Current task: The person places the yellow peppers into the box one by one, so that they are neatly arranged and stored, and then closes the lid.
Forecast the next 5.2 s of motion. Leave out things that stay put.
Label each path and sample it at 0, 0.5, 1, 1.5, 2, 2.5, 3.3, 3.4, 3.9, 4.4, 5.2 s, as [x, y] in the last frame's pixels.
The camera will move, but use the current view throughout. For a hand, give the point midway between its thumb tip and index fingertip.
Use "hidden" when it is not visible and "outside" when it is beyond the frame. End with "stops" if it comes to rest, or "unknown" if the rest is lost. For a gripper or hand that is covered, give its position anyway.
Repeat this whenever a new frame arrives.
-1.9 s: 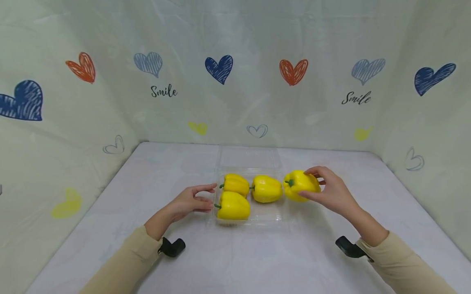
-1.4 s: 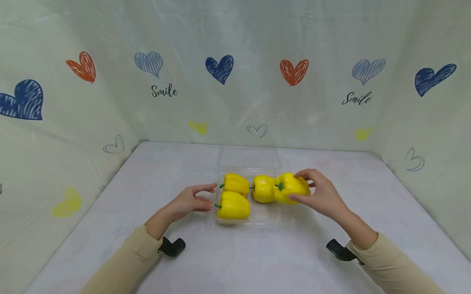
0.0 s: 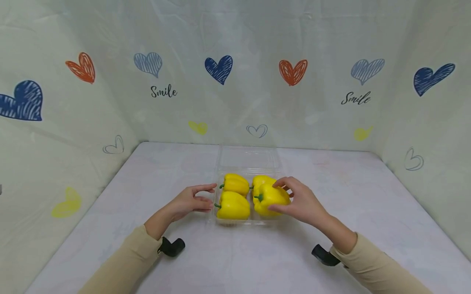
left hand: [211, 197] [211, 197] [212, 197] [212, 197] [213, 197] [214, 198] [214, 198] [214, 198] [214, 191] [211, 176] [218, 164]
right hand: [269, 199] [269, 202] [270, 206] [269, 209] [268, 209] [268, 212] [277, 195] [278, 192] [284, 180] [285, 172] [282, 163]

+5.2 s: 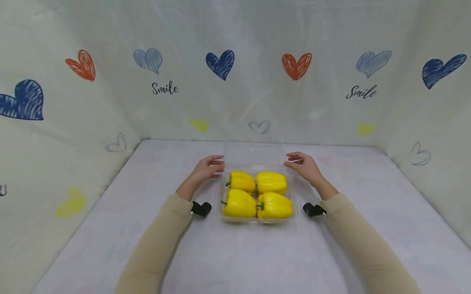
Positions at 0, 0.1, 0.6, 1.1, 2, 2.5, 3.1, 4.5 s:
left hand: [220, 161] [221, 161] [222, 161] [220, 157] [215, 164] [214, 169] [216, 183] [219, 195]
right hand: [285, 159] [285, 159] [284, 157] [290, 148] [298, 157] [297, 173] [293, 185] [297, 198]

